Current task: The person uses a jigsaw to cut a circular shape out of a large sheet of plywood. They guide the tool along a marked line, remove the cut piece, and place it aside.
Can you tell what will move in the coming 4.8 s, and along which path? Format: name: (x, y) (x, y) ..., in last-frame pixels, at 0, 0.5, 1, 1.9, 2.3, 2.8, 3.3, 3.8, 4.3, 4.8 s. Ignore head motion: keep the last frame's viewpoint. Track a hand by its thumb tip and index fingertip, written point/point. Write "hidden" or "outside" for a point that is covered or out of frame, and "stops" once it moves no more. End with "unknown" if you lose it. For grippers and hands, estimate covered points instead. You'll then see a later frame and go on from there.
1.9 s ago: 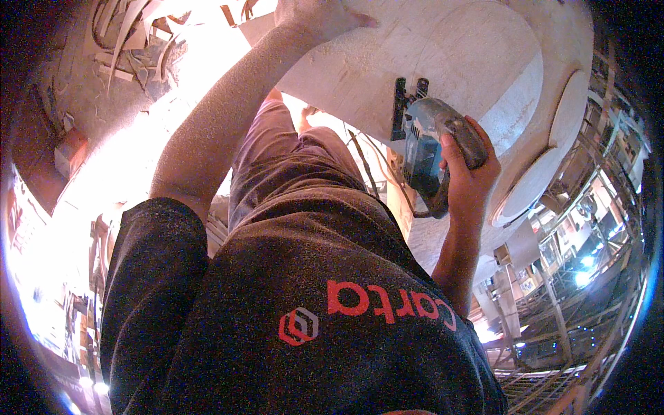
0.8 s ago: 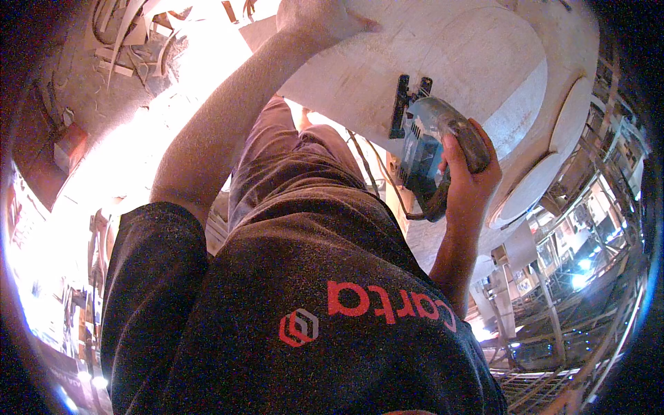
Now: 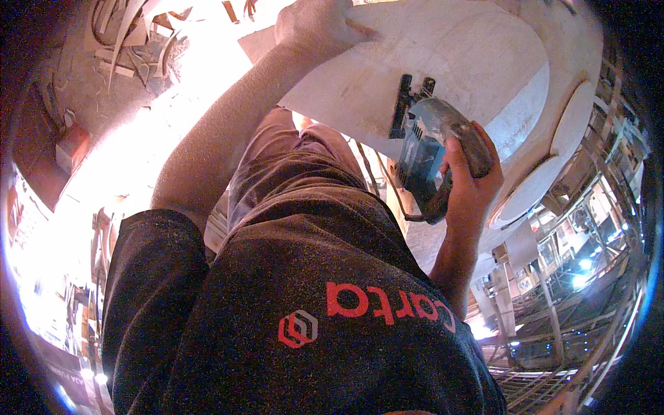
left hand: (375, 37)/(341, 24) (375, 37)/(340, 27) (375, 26)/(340, 14) (373, 32)/(345, 22) (372, 40)/(340, 29) (367, 36)/(336, 25) (369, 35)/(338, 22) (372, 42)/(349, 29) (374, 48)/(348, 37) (370, 50)/(349, 38)
right hand: (450, 139)/(468, 124) (456, 132)/(470, 119) (453, 124)/(468, 110) (441, 130)/(459, 114) (435, 134)/(454, 116) (432, 127)/(446, 114) (432, 129)/(449, 113) (442, 137)/(459, 121) (440, 141)/(461, 126) (446, 138)/(462, 123)

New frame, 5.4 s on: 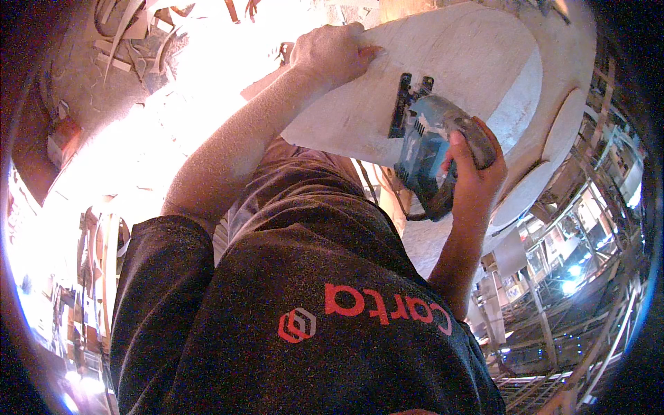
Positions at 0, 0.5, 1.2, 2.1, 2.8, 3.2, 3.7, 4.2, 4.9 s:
teal corded jigsaw: (433, 142) (435, 138) (438, 134) (441, 138) (442, 134) (442, 133) (443, 130) (444, 125) (444, 118)
round plywood piece: (446, 75) (449, 73) (454, 69) (457, 61) (457, 58) (458, 57) (459, 56) (462, 50) (463, 46)
left hand: (376, 52)/(355, 40) (379, 54)/(356, 41) (378, 57)/(346, 48) (380, 107)/(342, 77) (381, 106)/(345, 76) (382, 107)/(346, 80) (384, 107)/(349, 78) (385, 104)/(349, 78) (380, 107)/(352, 77)
right hand: (456, 134)/(467, 121) (460, 128)/(470, 117) (458, 119)/(469, 105) (447, 135)/(464, 110) (451, 128)/(467, 107) (450, 125)/(468, 107) (457, 116)/(470, 99) (460, 109)/(473, 96) (464, 101)/(476, 88)

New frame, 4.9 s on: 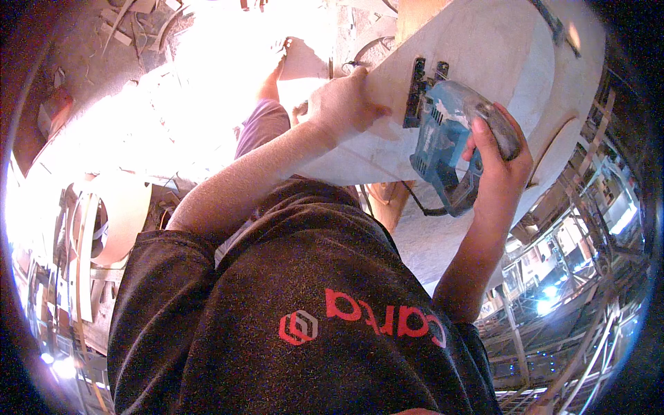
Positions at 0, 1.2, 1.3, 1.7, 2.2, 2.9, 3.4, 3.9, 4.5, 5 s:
teal corded jigsaw: (453, 133) (458, 124) (458, 122) (461, 119) (454, 148) (450, 168) (451, 169) (452, 167) stops
round plywood piece: (477, 64) (479, 60) (480, 58) (483, 52) (483, 76) (477, 93) stops
left hand: (385, 114)/(360, 79) (389, 119)/(361, 92) (389, 118)/(361, 91) (388, 116)/(356, 81) (392, 143)/(363, 117) (394, 144)/(384, 124) (389, 147)/(386, 131) (389, 149)/(387, 134) (386, 155)/(385, 136) (390, 155)/(384, 138)
right hand: (477, 118)/(488, 107) (488, 103)/(494, 93) (488, 101)/(494, 91) (477, 97)/(482, 88) (465, 134)/(472, 122) (458, 164)/(472, 143) (459, 167)/(475, 147) (460, 167)/(476, 148) (463, 163)/(478, 146) (465, 159)/(479, 144)

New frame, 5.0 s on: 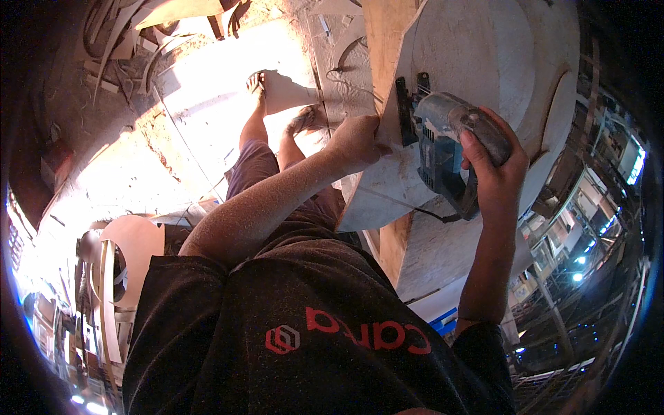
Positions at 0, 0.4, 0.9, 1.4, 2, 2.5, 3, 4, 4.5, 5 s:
teal corded jigsaw: (451, 140) (451, 136) (450, 132) (450, 131) (448, 125) (448, 123) (448, 119) (448, 114) (449, 109) (450, 102)
round plywood piece: (466, 65) (466, 66) (466, 61) (467, 62) (467, 59) (468, 56) (469, 52) (471, 53) stops
left hand: (389, 151)/(380, 135) (390, 151)/(380, 134) (386, 155)/(380, 136) (385, 157)/(378, 139) (384, 157)/(378, 142) (385, 159)/(379, 144) (386, 159)/(379, 145) (387, 164)/(376, 150) (387, 165)/(378, 152) (386, 168)/(382, 152)
right hand: (465, 133)/(477, 114) (467, 127)/(477, 107) (465, 122)/(477, 105) (469, 117)/(478, 102) (467, 113)/(477, 99) (466, 110)/(477, 97) (469, 105)/(479, 92) (476, 102)/(483, 91) (477, 97)/(485, 86) (477, 91)/(487, 83)

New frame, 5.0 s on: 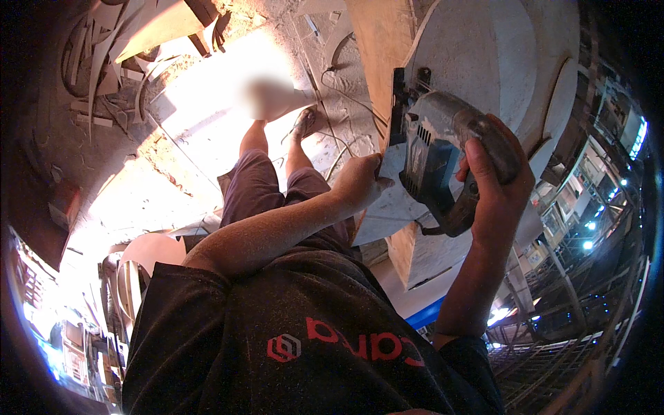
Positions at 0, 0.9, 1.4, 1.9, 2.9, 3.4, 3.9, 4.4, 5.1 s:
teal corded jigsaw: (446, 148) (447, 158) (444, 155) (446, 149) (444, 143) (447, 139) (447, 137) (447, 134) (451, 126)
round plywood piece: (473, 63) (469, 69) (465, 65) (466, 59) (467, 54) (469, 50) (469, 50) (469, 47) (469, 41)
left hand: (390, 185)/(385, 168) (403, 181)/(397, 172) (403, 183)/(398, 174) stops
right hand: (473, 142)/(485, 120) (466, 149)/(475, 119) (466, 147)/(476, 120) (469, 141)/(480, 115) (473, 130)/(481, 109) (475, 125)/(483, 105) (479, 121)/(485, 103) (479, 119)/(485, 99) (488, 110)/(488, 91)

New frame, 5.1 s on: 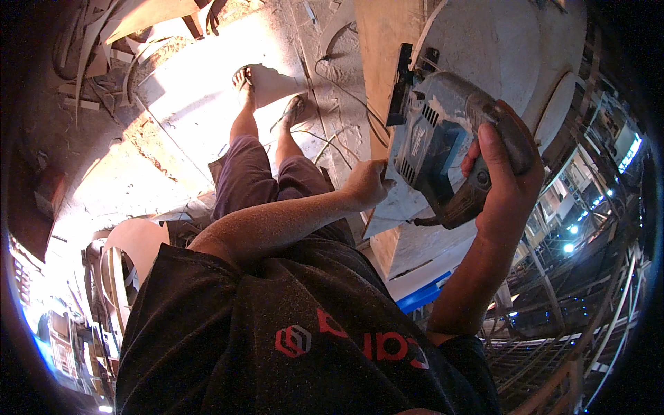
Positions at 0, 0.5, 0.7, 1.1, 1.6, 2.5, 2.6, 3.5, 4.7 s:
teal corded jigsaw: (451, 135) (454, 131) (457, 128) (458, 126) (461, 125) (497, 260) (495, 260) (464, 258) (419, 196)
round plywood piece: (478, 53) (479, 49) (480, 47) (480, 45) (496, 46) (523, 186) (523, 186) (487, 98) (477, 132)
curved plywood offcut: hidden hidden hidden hidden hidden (416, 173) (383, 119) (123, 2) (123, 2)
left hand: (392, 185)/(391, 172) (394, 185)/(390, 175) (394, 184)/(391, 174) (395, 183)/(393, 173) (391, 173)/(386, 166) (377, 175)/(379, 164) (348, 147)/(350, 137) (384, 35)/(374, 42) (418, 92)/(465, 46)
right hand: (490, 126)/(491, 105) (490, 119)/(494, 102) (496, 112)/(493, 98) (502, 108)/(491, 95) (495, 99)/(486, 92) (517, 306)/(519, 288) (512, 303)/(514, 285) (486, 279)/(487, 265) (410, 217)/(437, 186)

